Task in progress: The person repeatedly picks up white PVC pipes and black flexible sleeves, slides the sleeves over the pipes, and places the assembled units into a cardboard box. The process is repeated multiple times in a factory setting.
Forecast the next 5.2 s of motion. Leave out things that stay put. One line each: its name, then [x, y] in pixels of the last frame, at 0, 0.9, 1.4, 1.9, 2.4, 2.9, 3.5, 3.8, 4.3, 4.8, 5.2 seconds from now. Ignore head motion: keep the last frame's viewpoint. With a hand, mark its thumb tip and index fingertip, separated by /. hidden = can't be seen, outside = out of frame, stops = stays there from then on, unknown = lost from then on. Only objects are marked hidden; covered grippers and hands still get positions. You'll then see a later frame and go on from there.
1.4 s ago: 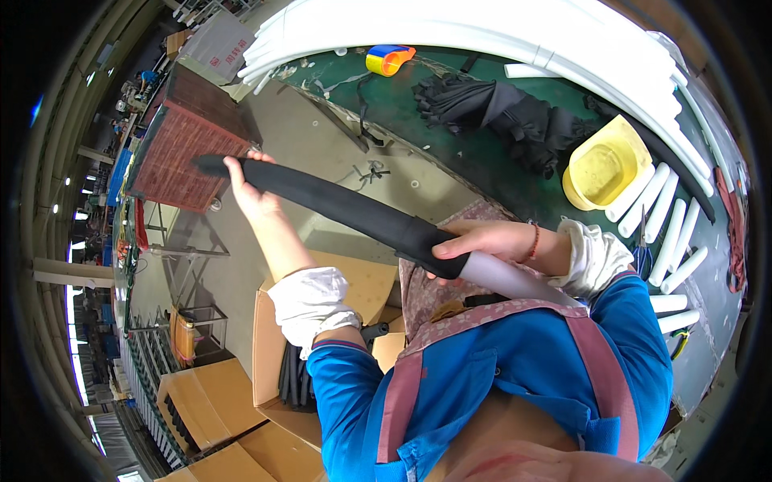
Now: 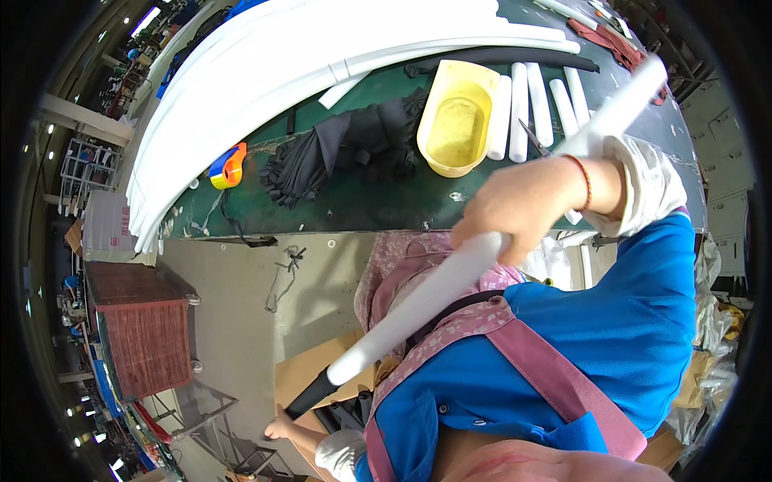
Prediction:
black fabric sleeve on foam tube: [308, 398] [355, 339] [351, 335] [350, 343] [355, 346] [387, 341] [382, 347] [384, 349] [363, 338] [314, 270] [325, 326]
long white foam tube: [476, 257] [279, 174] [283, 187] [289, 187] [296, 192] [303, 200] [298, 164] [336, 136] [583, 53] [565, 105] [565, 105]
blue-handled scissors: [534, 142] [542, 158] [514, 171] [393, 266] [385, 273] [416, 289] [532, 140] [551, 166] stops
left hand: [265, 401]/[266, 410] [331, 281]/[322, 271] [320, 282]/[318, 261] [335, 292]/[329, 280] [344, 296]/[344, 288] [311, 275]/[344, 245] [335, 281]/[357, 264] [378, 281]/[377, 252] [359, 309]/[350, 277] [322, 271]/[267, 235] [278, 314]/[225, 282]
right hand: [504, 263]/[467, 246] [550, 171]/[550, 148] [502, 178]/[497, 165] [392, 300]/[370, 263] [372, 304]/[365, 278] [419, 312]/[403, 296] [522, 159]/[527, 142] [359, 230]/[347, 198] [560, 128]/[581, 120] [335, 311]/[299, 279] [350, 336]/[340, 324]

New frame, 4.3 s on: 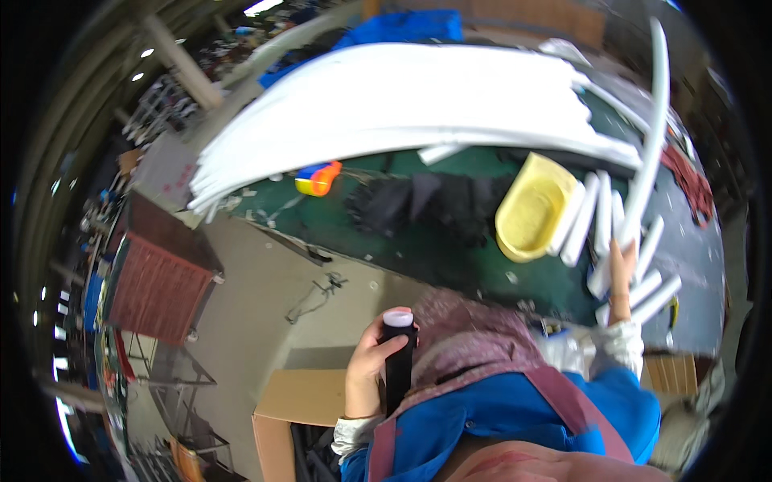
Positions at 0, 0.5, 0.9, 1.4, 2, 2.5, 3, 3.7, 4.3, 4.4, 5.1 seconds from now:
black fabric sleeve on foam tube: [398, 368] [391, 293] [377, 343] [354, 303] [357, 317] [357, 324] [364, 341] [292, 429] hidden hidden hidden
long white foam tube: [647, 175] [621, 220] [621, 220] [621, 220] [621, 220] [621, 220] [621, 220] [621, 220] [630, 206] [630, 210] [638, 204]
left hand: [406, 342]/[407, 312] [405, 294]/[369, 248] [366, 311]/[324, 268] [315, 295]/[305, 275] [350, 309]/[328, 304] [360, 320]/[328, 324] [384, 352]/[344, 342] [298, 434]/[276, 423] [376, 285]/[375, 278] [398, 253]/[394, 245] [346, 99]/[349, 100]
right hand: [611, 240]/[631, 236] [389, 334]/[368, 296] [383, 363]/[378, 350] [364, 331]/[363, 318] [367, 338]/[361, 322] [368, 341]/[366, 328] [367, 352]/[363, 335] [407, 328]/[390, 308] [572, 217]/[557, 202] [585, 229]/[569, 213] [575, 229]/[558, 201]

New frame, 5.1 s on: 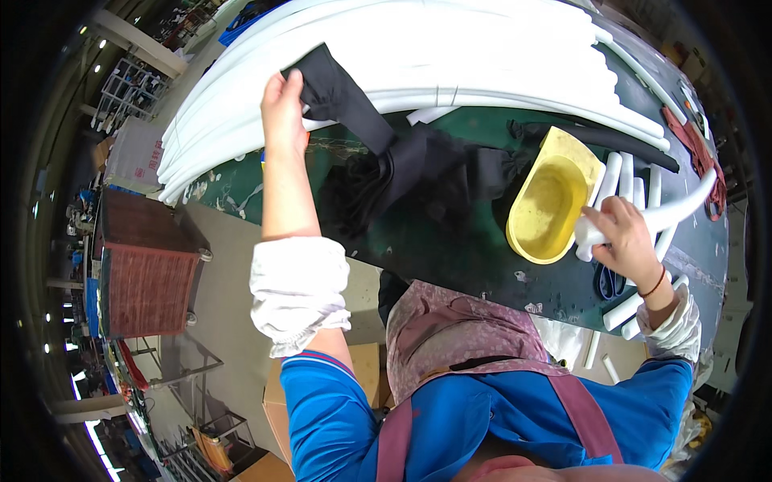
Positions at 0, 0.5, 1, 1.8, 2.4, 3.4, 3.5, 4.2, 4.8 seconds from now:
long white foam tube: [669, 214] [532, 299] [460, 390] [474, 320] [468, 312] [465, 310] [463, 312] [473, 310] [535, 305]
black fabric sleeve: [344, 102] [130, 128] [258, 380] [385, 344] [370, 323] [378, 320] [375, 323] [383, 322] [361, 332]
left hand: [299, 68]/[303, 68] [53, 204]/[58, 196] [264, 392]/[257, 399] [381, 340]/[379, 323] [361, 334]/[360, 328] [384, 329]/[382, 341] [385, 329]/[384, 340] [381, 322]/[371, 316] [339, 326]/[333, 330]
right hand: [602, 245]/[589, 211] [543, 336]/[520, 286] [382, 380]/[384, 396] [384, 338]/[387, 332] [386, 316]/[385, 316] [388, 318]/[393, 311] [389, 317]/[393, 311] [391, 322]/[387, 318] [495, 265]/[434, 299]

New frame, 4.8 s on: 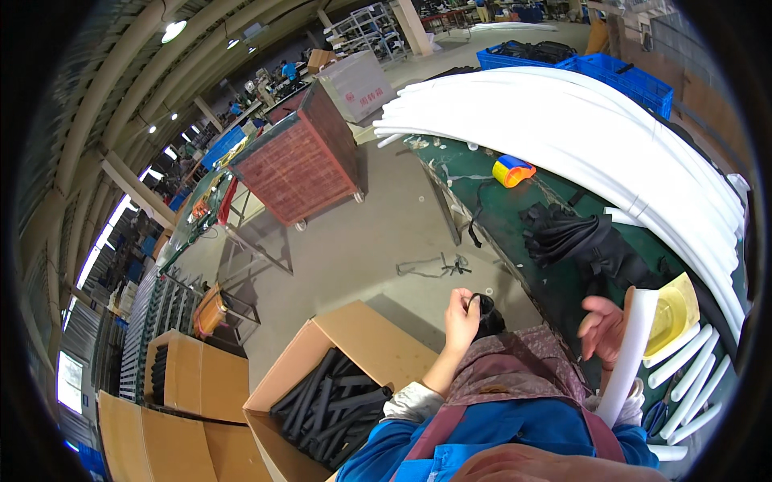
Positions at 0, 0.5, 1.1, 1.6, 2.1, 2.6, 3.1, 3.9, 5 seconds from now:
long white foam tube: [630, 355] [549, 365] [537, 360] [537, 366] [534, 365] [545, 360] [518, 338] [501, 329] [521, 330]
black fabric sleeve: [487, 316] [485, 309] [490, 309] [492, 311] [517, 310] [513, 299] [458, 285] [454, 264] [470, 229]
left hand: [477, 299]/[470, 298] [518, 306]/[513, 304] [510, 309]/[506, 305] [513, 314]/[514, 309] [516, 309]/[516, 305] [510, 318]/[521, 325] [494, 276]/[491, 268] [479, 270]/[482, 266] [524, 295]/[521, 286]
right hand: [631, 298]/[587, 299] [526, 327]/[515, 322] [520, 316]/[527, 317] [517, 331]/[510, 317] [514, 328]/[522, 318] [527, 312]/[539, 311] [508, 333]/[509, 327] [510, 353]/[511, 338] [519, 341]/[520, 332]

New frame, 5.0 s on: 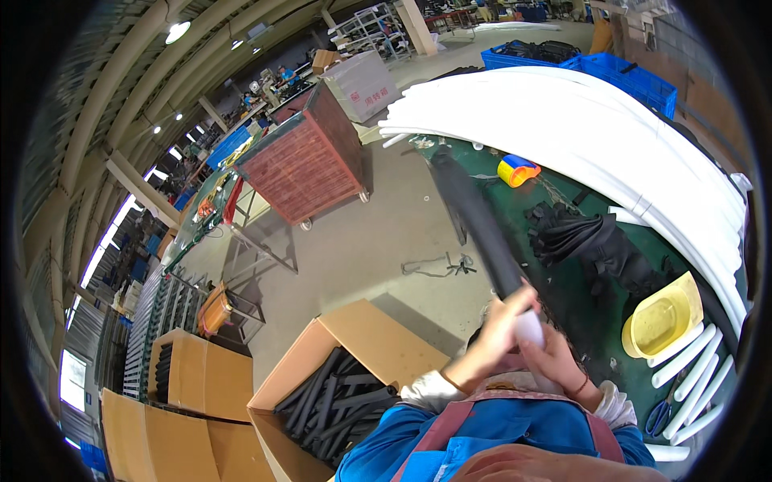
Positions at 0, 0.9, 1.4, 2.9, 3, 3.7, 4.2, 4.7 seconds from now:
long white foam tube: [527, 328] [529, 340] [552, 380] hidden hidden hidden hidden hidden
black fabric sleeve: [478, 227] [493, 251] [527, 270] [538, 330] [536, 331] [504, 345] [497, 357] [512, 352]
left hand: [530, 293]/[528, 284] [529, 309]/[531, 304] [560, 364]/[562, 352] [505, 273]/[519, 272] [502, 273]/[516, 272] [488, 320]/[498, 304] [473, 357]/[481, 337] [489, 337]/[489, 323]
right hand: [525, 339]/[526, 331] [520, 355]/[529, 331] [537, 298]/[547, 258] [532, 268]/[525, 274] [533, 270]/[530, 281] [497, 322]/[501, 308] [497, 343]/[496, 334] [500, 337]/[502, 324]

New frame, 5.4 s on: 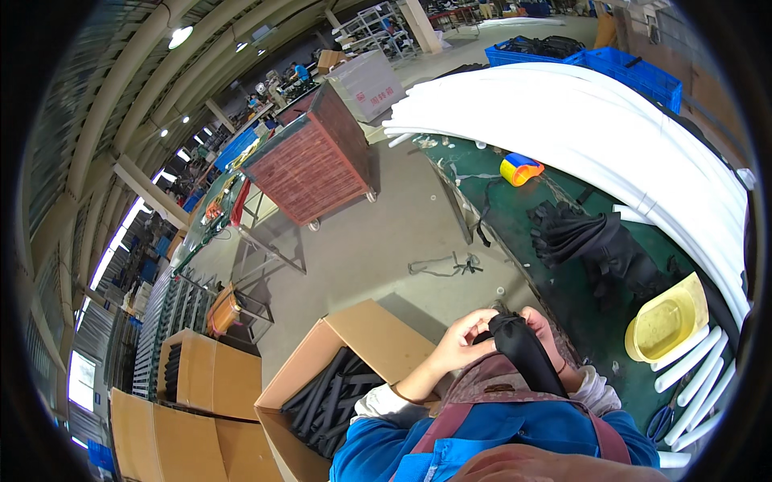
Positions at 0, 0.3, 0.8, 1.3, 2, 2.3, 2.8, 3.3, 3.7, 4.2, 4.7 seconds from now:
black fabric sleeve: [525, 349] [533, 346] [519, 350] [529, 346] [504, 322] [462, 302] [466, 296] [467, 295] [450, 297] [453, 291] [462, 269]
left hand: [499, 347]/[502, 315] [515, 326]/[510, 311] [503, 325]/[498, 318] [500, 319]/[503, 311] [466, 256]/[469, 256] [390, 233]/[405, 233] [443, 240]/[436, 241] [456, 250]/[456, 253] [394, 217]/[402, 225] [379, 206]/[383, 218] [428, 204]/[428, 211]
right hand: [512, 335]/[520, 330] [529, 318]/[528, 316] [509, 325]/[513, 321] [520, 315]/[523, 307] [499, 337]/[499, 337] [508, 362]/[498, 357] [501, 358]/[498, 351] [498, 354]/[497, 352] [499, 365]/[494, 357] [508, 366]/[512, 375] [487, 319]/[485, 329]

